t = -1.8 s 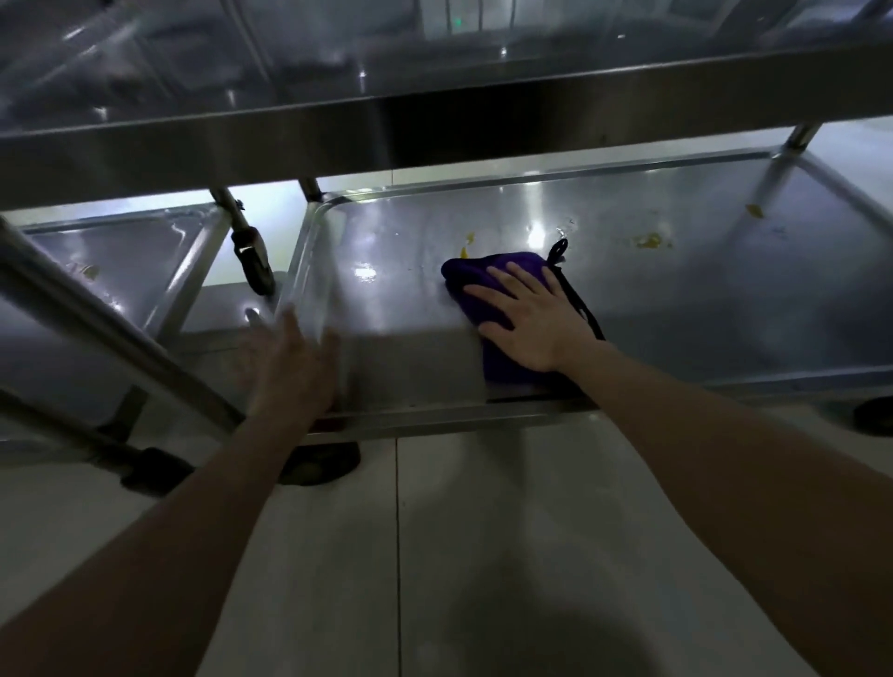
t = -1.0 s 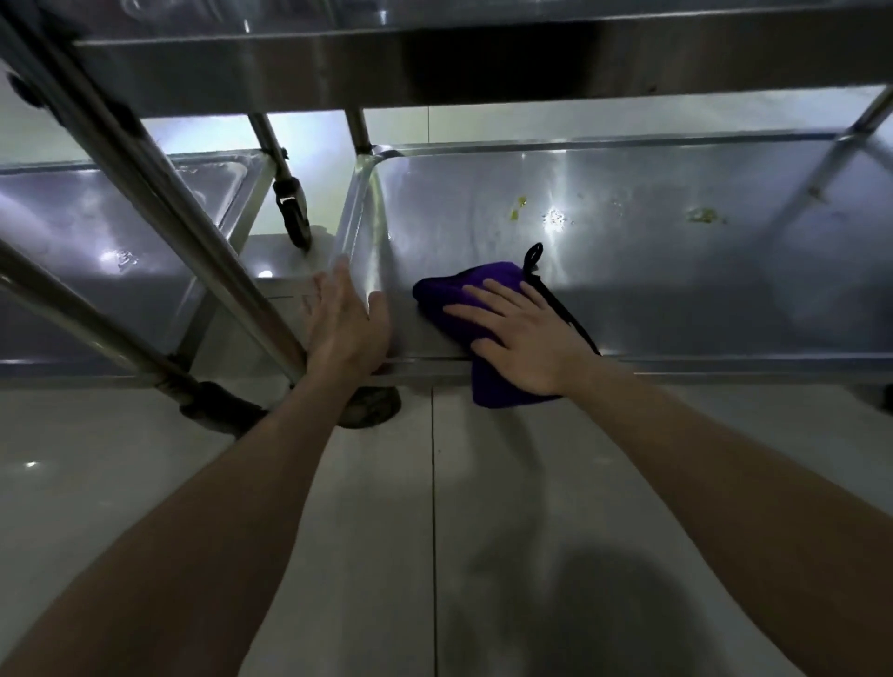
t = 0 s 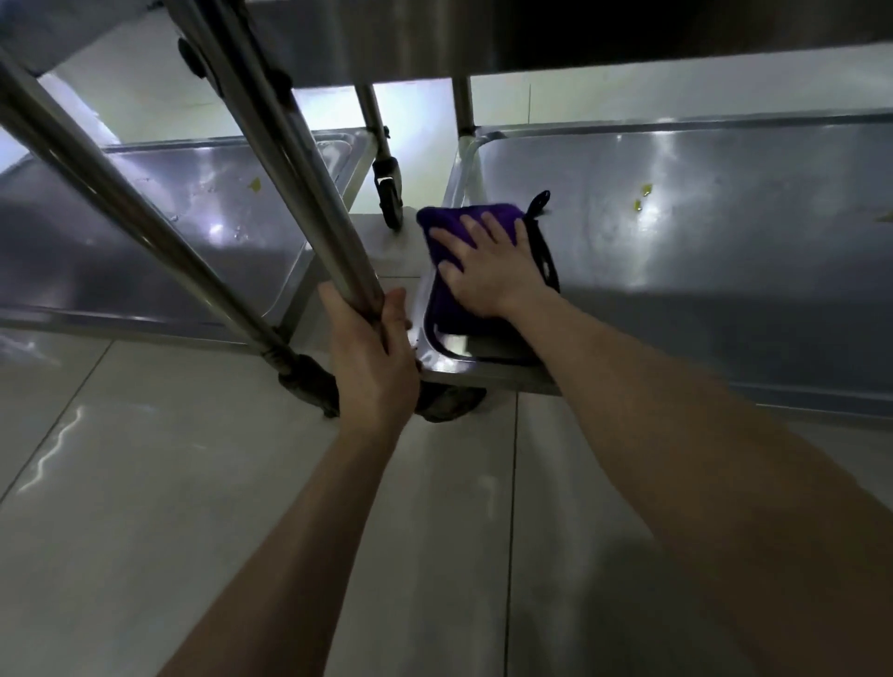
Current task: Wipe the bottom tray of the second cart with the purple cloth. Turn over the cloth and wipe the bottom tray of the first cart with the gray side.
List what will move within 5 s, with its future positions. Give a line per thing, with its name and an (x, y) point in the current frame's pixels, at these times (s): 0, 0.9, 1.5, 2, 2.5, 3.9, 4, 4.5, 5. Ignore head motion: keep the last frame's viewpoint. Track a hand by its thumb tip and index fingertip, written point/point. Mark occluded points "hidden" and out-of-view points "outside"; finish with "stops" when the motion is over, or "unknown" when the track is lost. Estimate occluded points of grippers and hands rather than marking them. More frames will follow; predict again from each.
purple and gray cloth: (483, 265) (755, 371) hidden hidden hidden hidden hidden hidden hidden
left hand: (388, 289)/(375, 290) (392, 314)/(357, 312) unknown
right hand: (444, 260)/(438, 225) (738, 422)/(706, 356) unknown

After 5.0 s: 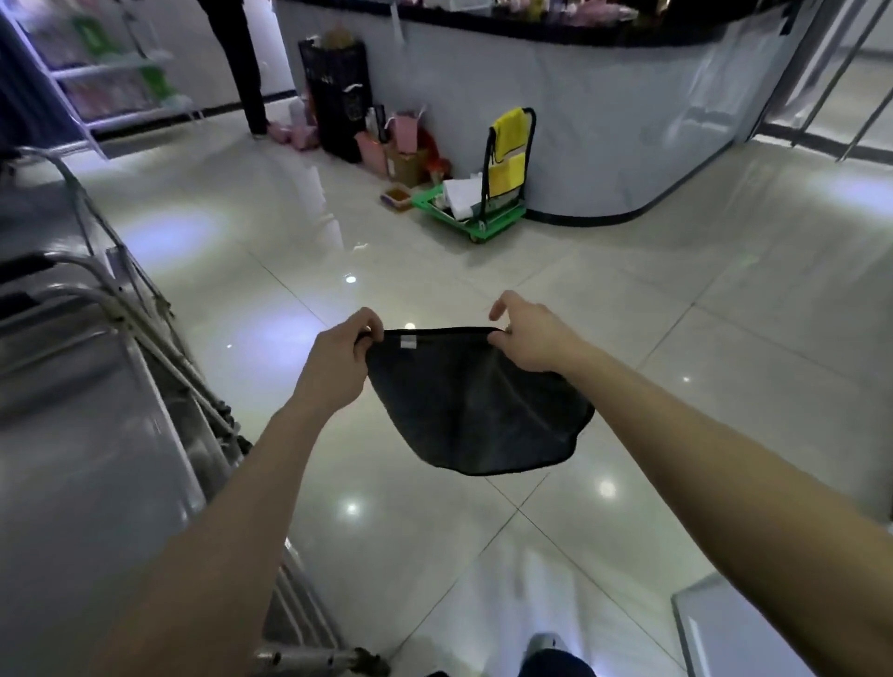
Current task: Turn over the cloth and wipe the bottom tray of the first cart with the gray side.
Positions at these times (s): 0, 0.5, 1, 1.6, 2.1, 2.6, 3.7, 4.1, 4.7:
purple and gray cloth: (477, 399) (360, 297) (278, 286) (268, 253) (250, 307) (254, 400) (329, 549) (321, 580) (297, 613)
left hand: (355, 345)/(375, 344) (259, 288)/(266, 285) (183, 319)/(203, 322) (259, 292)/(267, 302) (243, 346)/(230, 343) (278, 448)/(253, 463) (328, 561)/(312, 554) (315, 606)/(307, 606) (319, 660)/(327, 676)
right hand: (490, 333)/(497, 317) (381, 249)/(399, 255) (266, 221)/(269, 231) (254, 218)/(208, 206) (242, 267)/(238, 270) (221, 351)/(218, 351) (320, 536)/(280, 551) (289, 574)/(276, 571) (313, 634)/(278, 650)

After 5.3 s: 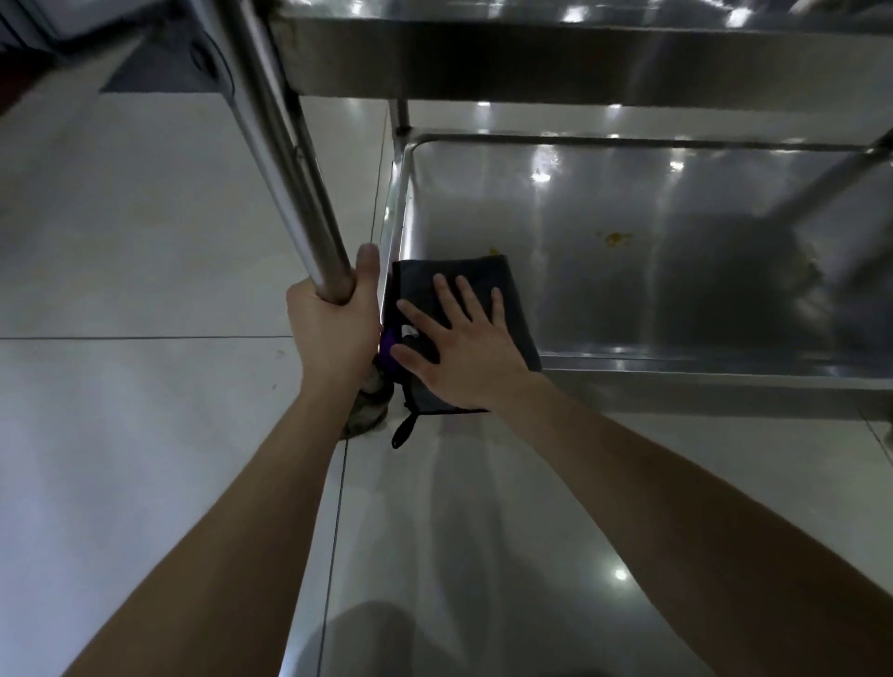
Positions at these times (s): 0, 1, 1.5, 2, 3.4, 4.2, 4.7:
purple and gray cloth: (458, 332) (452, 308) (434, 238) (593, 290) (613, 234) (664, 252) (625, 202)
left hand: (366, 246)/(357, 307) (357, 271)/(360, 309) (353, 272)/(355, 313) (377, 300)/(316, 337) (529, 373)/(406, 273) (588, 366)/(492, 251) (619, 362)/(522, 265)
right hand: (399, 346)/(404, 297) (420, 343)/(390, 296) (387, 252)/(383, 214) (557, 311)/(534, 266) (569, 240)/(564, 205) (616, 257)/(619, 218) (577, 202)/(584, 171)

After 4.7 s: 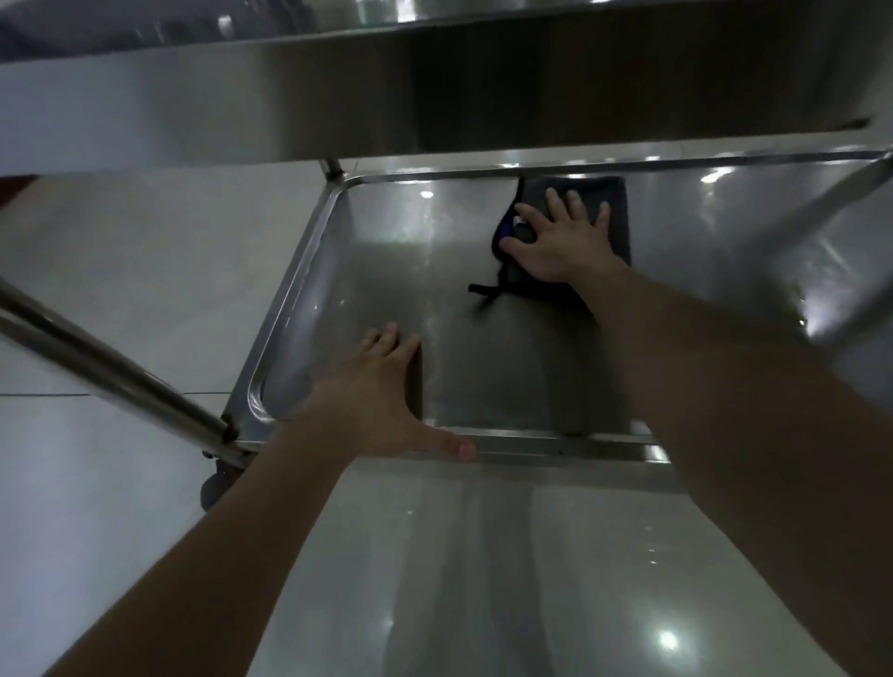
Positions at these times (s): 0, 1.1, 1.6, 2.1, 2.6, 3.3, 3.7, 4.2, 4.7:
purple and gray cloth: (564, 237) (593, 379) (757, 385) (863, 351) (613, 251) (780, 363) outside (796, 371) (851, 222)
left hand: (483, 453)/(418, 320) (486, 458)/(419, 326) (573, 487)/(504, 335) (691, 482)/(624, 330) (709, 480)/(633, 322) (750, 491)/(631, 328) (732, 490)/(630, 330) (746, 492)/(632, 327) (725, 480)/(631, 324)
right hand: (502, 241)/(519, 206) (536, 403)/(530, 339) (670, 383)/(689, 323) (794, 354)/(783, 296) (565, 268)/(561, 230) (709, 381)/(702, 320) outside (741, 393)/(726, 326) (775, 219)/(793, 191)

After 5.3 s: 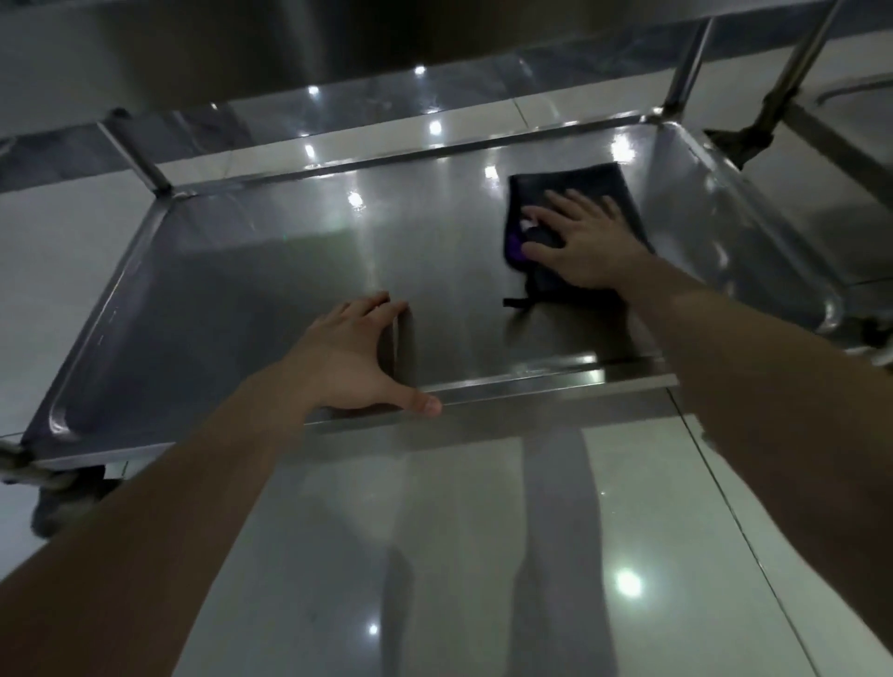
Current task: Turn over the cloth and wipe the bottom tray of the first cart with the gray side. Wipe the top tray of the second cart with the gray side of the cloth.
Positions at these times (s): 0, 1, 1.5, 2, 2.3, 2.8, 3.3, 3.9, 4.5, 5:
purple and gray cloth: (576, 235) (513, 338) (463, 361) (316, 383) (309, 382) (110, 399) (142, 314) (323, 389) (617, 351) outside
left hand: (451, 409)/(409, 290) (264, 369)/(234, 328) (266, 371)/(242, 328) (78, 428)/(48, 421) outside outside outside outside (427, 375)/(422, 363) (611, 360)/(709, 376)
right hand: (521, 247)/(527, 209) (434, 351)/(475, 302) (429, 430)/(421, 352) (292, 463)/(283, 356) (270, 453)/(269, 351) (25, 463)/(45, 371) (54, 349)/(99, 286) (331, 454)/(274, 388) (663, 393)/(628, 335) outside

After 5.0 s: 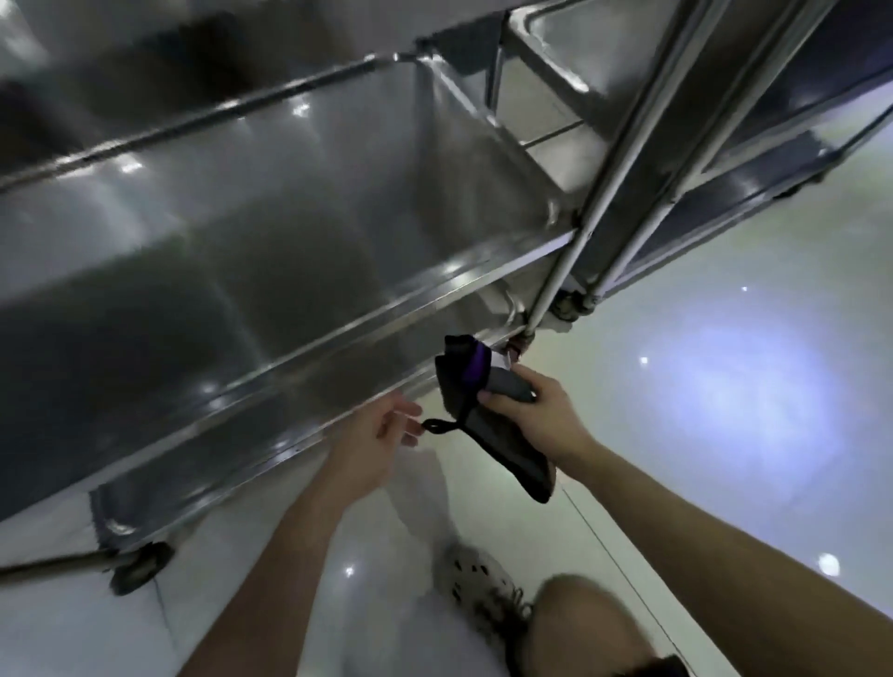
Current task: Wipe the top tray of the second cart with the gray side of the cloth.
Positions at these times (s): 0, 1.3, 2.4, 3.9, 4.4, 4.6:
purple and gray cloth: (491, 409) hidden outside outside outside outside

